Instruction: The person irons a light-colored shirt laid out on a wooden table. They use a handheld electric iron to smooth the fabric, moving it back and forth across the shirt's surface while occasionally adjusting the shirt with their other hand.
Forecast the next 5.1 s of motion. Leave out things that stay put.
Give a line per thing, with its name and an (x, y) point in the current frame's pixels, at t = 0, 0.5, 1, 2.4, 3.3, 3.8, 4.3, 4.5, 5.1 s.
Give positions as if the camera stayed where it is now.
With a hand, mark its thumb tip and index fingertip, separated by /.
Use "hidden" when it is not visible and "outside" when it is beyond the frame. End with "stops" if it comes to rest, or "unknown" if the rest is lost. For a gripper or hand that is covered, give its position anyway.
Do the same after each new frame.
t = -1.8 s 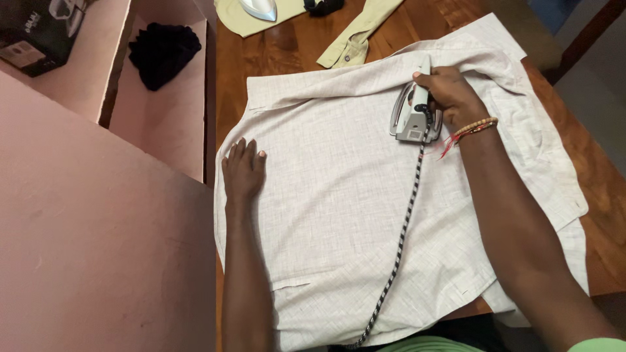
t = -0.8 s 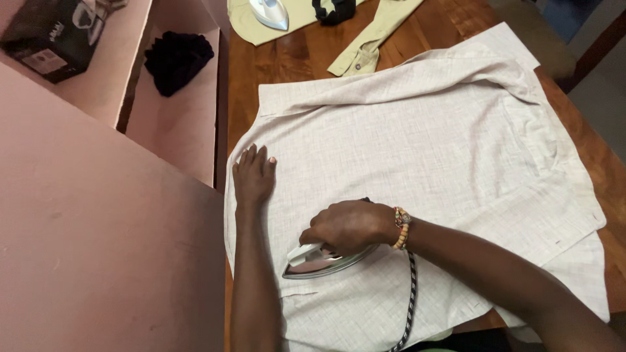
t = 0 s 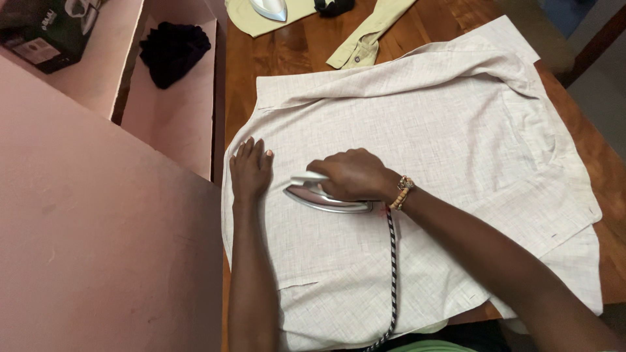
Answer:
white and chrome electric iron with striped cord: (333, 195) (344, 166) (363, 145) (349, 193) (332, 249) (335, 233) (351, 213) (356, 206) (366, 187)
right hand: (324, 184)/(315, 175) (337, 152)/(344, 147) (363, 128)/(369, 124) (339, 187)/(351, 180) (304, 255)/(322, 240) (305, 230)/(330, 225) (323, 203)/(346, 204) (329, 193)/(348, 193) (341, 172)/(361, 172)

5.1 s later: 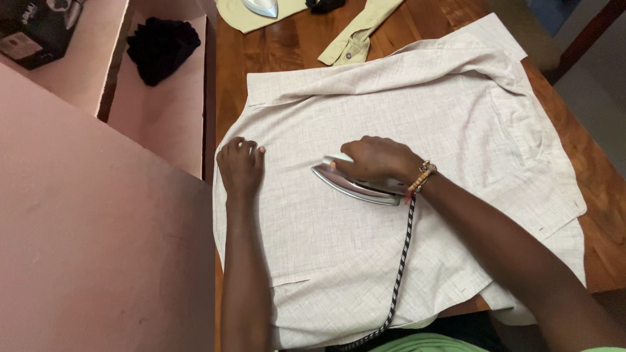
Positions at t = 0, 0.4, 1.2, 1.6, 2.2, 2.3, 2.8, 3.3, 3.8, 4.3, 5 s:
white and chrome electric iron with striped cord: (360, 182) (371, 165) (401, 139) (418, 120) (420, 113) (420, 114) (365, 144) (301, 232) (299, 237) (308, 224) (328, 198)
right hand: (335, 166)/(355, 167) (344, 148)/(364, 150) (378, 115)/(398, 119) (395, 92)/(415, 103) (405, 82)/(424, 91) (405, 80)/(423, 91) (344, 113)/(352, 125) (268, 206)/(279, 211) (262, 214)/(272, 218) (270, 199)/(281, 205) (297, 171)/(304, 177)

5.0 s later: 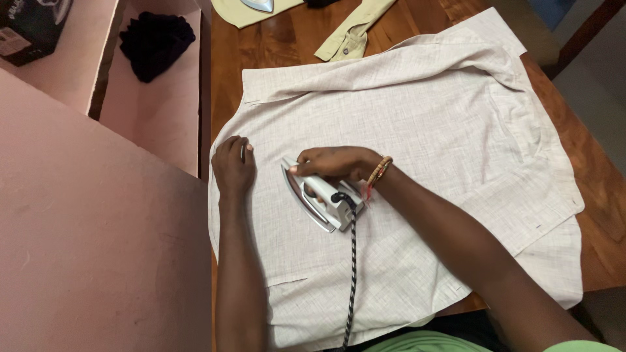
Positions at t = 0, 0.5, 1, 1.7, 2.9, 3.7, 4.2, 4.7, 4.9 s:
white and chrome electric iron with striped cord: (323, 197) (343, 175) (360, 156) (398, 131) (340, 178) (309, 216) (329, 191) (348, 167) (358, 158)
left hand: (249, 146)/(245, 141) (249, 147)/(244, 140) (249, 146)/(244, 141) (249, 147)/(245, 141) (249, 147)/(244, 140) (263, 145)/(254, 136) stops
right hand: (292, 170)/(299, 176) (319, 149)/(322, 159) (337, 124)/(341, 138) (381, 98)/(381, 112) (308, 156)/(313, 161) (276, 201)/(290, 206) (299, 170)/(309, 181) (326, 140)/(329, 152) (337, 129)/(339, 142)

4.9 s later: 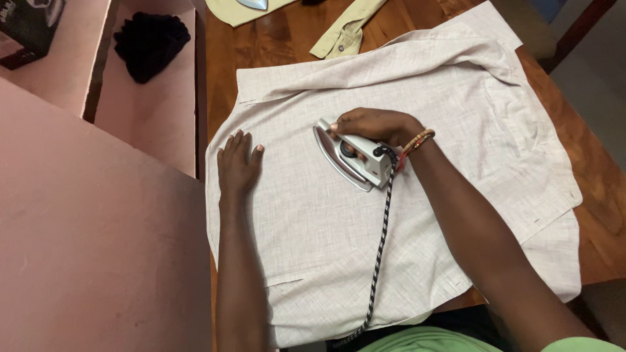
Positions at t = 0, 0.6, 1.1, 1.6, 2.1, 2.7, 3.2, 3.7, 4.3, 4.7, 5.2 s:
white and chrome electric iron with striped cord: (355, 156) (393, 127) (427, 109) (371, 118) (317, 143) (315, 145) (360, 180) (366, 180) (344, 169) (314, 163) (271, 165)
left hand: (261, 147)/(247, 134) (260, 147)/(247, 135) (260, 147)/(247, 136) (264, 131)/(253, 120) (312, 154)/(292, 115) (308, 149)/(299, 123) (353, 180)/(354, 153) (362, 180)/(360, 144) (351, 151)/(361, 131) (313, 143)/(321, 126) (264, 146)/(265, 127)
right hand: (333, 128)/(336, 140) (379, 93)/(376, 107) (427, 65)/(419, 81) (373, 65)/(366, 85) (306, 101)/(294, 113) (332, 95)/(339, 106) (390, 85)/(393, 82) (390, 88)/(392, 82) (380, 94)/(389, 75) stops

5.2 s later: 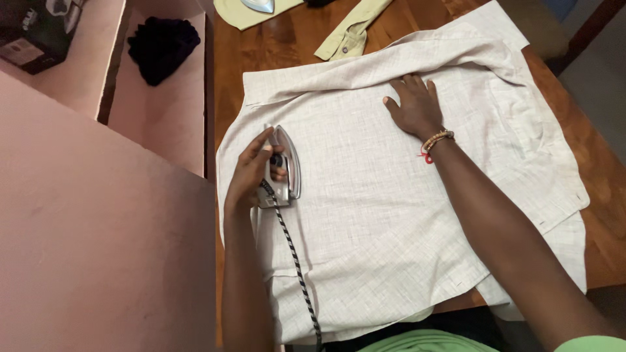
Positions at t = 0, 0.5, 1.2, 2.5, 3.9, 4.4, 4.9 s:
white and chrome electric iron with striped cord: (277, 168) (243, 174) (277, 174) (320, 190) (233, 181) (293, 192) (341, 211)
left hand: (269, 149)/(271, 130) (234, 156)/(225, 139) (269, 166)/(267, 136) (322, 175)/(323, 150) (224, 161)/(219, 144) (287, 182)/(290, 152) (348, 204)/(358, 176)
right hand: (383, 100)/(390, 79) (388, 97)/(397, 80) (388, 97)/(398, 80) (390, 95)/(399, 77) stops

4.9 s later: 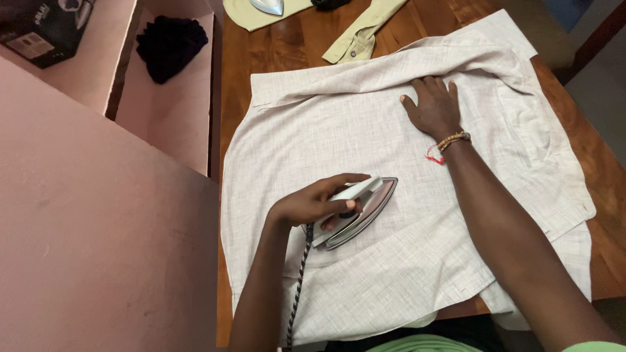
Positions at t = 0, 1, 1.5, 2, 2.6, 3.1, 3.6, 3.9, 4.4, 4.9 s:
white and chrome electric iron with striped cord: (349, 211) (312, 185) (270, 181) (250, 175) (233, 170) (323, 188) (353, 203) (347, 193) (308, 173) (271, 167)
left hand: (356, 204)/(366, 177) (310, 168)/(308, 145) (265, 164)/(262, 144) (241, 157)/(232, 142) (225, 155)/(214, 137) (319, 171)/(320, 145) (359, 186)/(360, 162) (350, 175)/(348, 151) (307, 154)/(298, 134) (266, 146)/(258, 130)
right hand: (401, 98)/(412, 82) (400, 98)/(411, 82) (400, 99)/(411, 81) (399, 99)/(409, 83) (397, 99)/(409, 84) (399, 99)/(409, 82) (397, 98)/(407, 81) (395, 97)/(405, 79) (379, 112)/(386, 93) (379, 114)/(384, 94)

